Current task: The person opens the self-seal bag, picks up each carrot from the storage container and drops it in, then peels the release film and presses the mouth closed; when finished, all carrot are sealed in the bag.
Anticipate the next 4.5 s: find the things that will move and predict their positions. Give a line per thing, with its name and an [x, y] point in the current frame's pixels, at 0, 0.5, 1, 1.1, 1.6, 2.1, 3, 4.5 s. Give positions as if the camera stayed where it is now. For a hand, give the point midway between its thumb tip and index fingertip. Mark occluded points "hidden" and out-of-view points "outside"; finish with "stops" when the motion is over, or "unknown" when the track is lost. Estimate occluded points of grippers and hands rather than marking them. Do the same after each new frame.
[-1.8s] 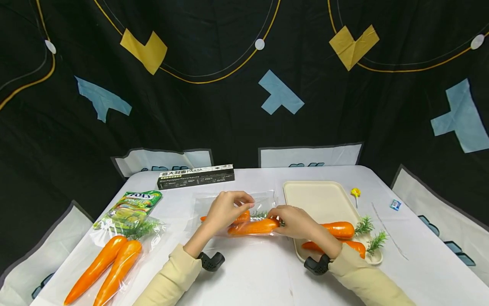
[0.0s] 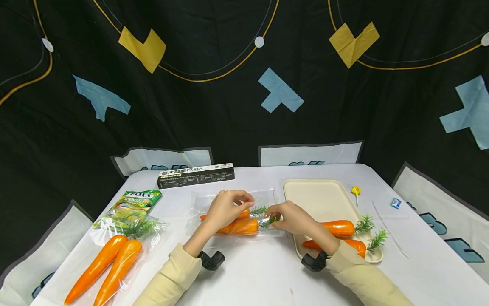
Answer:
orange toy carrot: [238, 227] [239, 228] [239, 228] [239, 228] [239, 228] [239, 228] [245, 222] [252, 216]
orange toy carrot: [232, 217] [232, 217] [232, 217] [232, 217] [232, 217] [232, 217] [231, 212] [230, 207]
clear self-seal bag: [233, 214] [234, 220] [234, 224] [235, 224] [235, 224] [236, 223] [238, 210] [241, 193]
left hand: [248, 202] [250, 204] [248, 202] [247, 200] [249, 196] [255, 196] [243, 177] [226, 153]
right hand: [262, 222] [273, 225] [279, 243] [279, 246] [271, 253] [273, 250] [282, 216] [294, 184]

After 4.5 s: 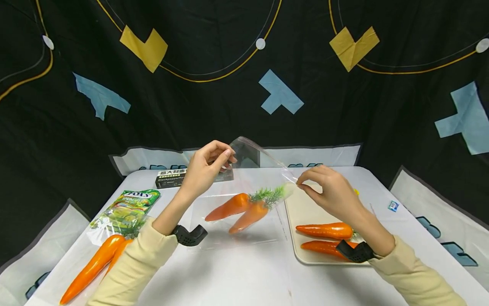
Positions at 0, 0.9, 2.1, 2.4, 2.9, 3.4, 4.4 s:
orange toy carrot: [251, 217] [246, 224] [249, 226] [249, 226] [249, 226] [247, 226] [245, 225]
thin release film strip: hidden hidden hidden hidden [285, 173] [284, 178] [289, 184]
left hand: [227, 153] [239, 159] [250, 166] [250, 166] [248, 167] [240, 167] [228, 169]
right hand: [294, 186] [269, 165] [268, 154] [272, 155] [280, 158] [293, 162] [318, 182]

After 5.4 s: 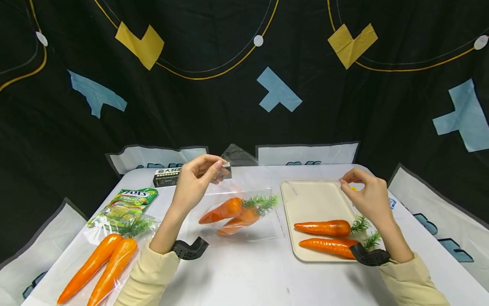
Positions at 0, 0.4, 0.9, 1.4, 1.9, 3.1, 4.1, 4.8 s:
thin release film strip: [300, 182] [310, 183] [320, 189] [326, 192] [350, 206] [390, 197] [390, 230] [380, 223]
right hand: [336, 181] [346, 184] [359, 190] [362, 193] [382, 189] [418, 166] [383, 207] [370, 193]

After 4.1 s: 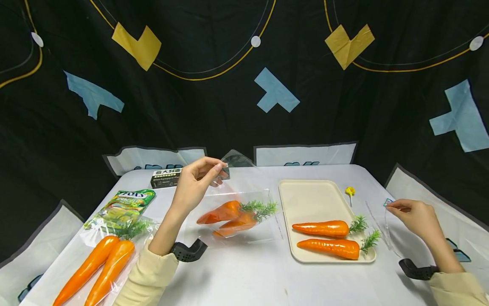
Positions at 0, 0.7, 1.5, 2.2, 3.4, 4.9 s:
thin release film strip: [387, 230] [378, 223] [384, 205] [380, 213] [380, 216] [376, 220]
right hand: [381, 207] [368, 193] [387, 173] [378, 180] [373, 184] [369, 192]

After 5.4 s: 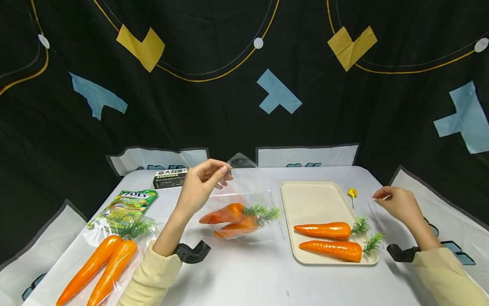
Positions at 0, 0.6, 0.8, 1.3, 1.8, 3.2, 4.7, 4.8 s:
orange toy carrot: [239, 227] [240, 227] [239, 227] [239, 227] [239, 227] [251, 215] [269, 213] [268, 218]
orange toy carrot: [225, 214] [225, 214] [224, 214] [225, 214] [225, 214] [231, 208] [246, 213] [244, 218]
clear self-seal bag: [234, 203] [235, 203] [234, 203] [234, 203] [234, 204] [241, 191] [235, 199] [234, 202]
left hand: [223, 169] [224, 169] [224, 169] [224, 169] [224, 170] [232, 149] [201, 165] [199, 168]
right hand: [367, 197] [366, 201] [370, 207] [373, 203] [369, 185] [291, 193] [281, 179] [279, 182]

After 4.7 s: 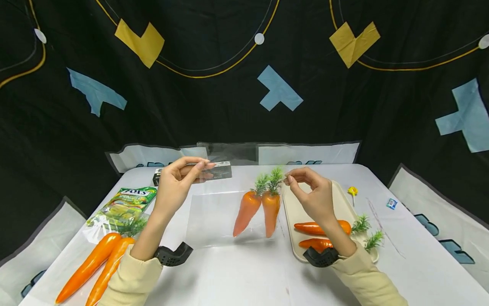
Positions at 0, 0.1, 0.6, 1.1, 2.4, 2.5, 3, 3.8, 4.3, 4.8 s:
orange toy carrot: [270, 212] [269, 217] [265, 219] [264, 219] [264, 220] [264, 220] [264, 219] [240, 219] [200, 217] [185, 216]
orange toy carrot: [247, 212] [245, 217] [242, 218] [242, 219] [243, 218] [243, 218] [243, 217] [214, 220] [174, 216] [158, 213]
clear self-seal bag: [236, 197] [235, 201] [231, 202] [231, 203] [231, 211] [231, 211] [230, 210] [212, 212] [170, 206] [155, 203]
left hand: [202, 163] [200, 166] [198, 172] [197, 173] [198, 178] [199, 180] [199, 181] [171, 172] [142, 159] [138, 156]
right hand: [282, 178] [280, 180] [274, 180] [274, 180] [274, 186] [273, 187] [273, 186] [245, 177] [209, 174] [195, 173]

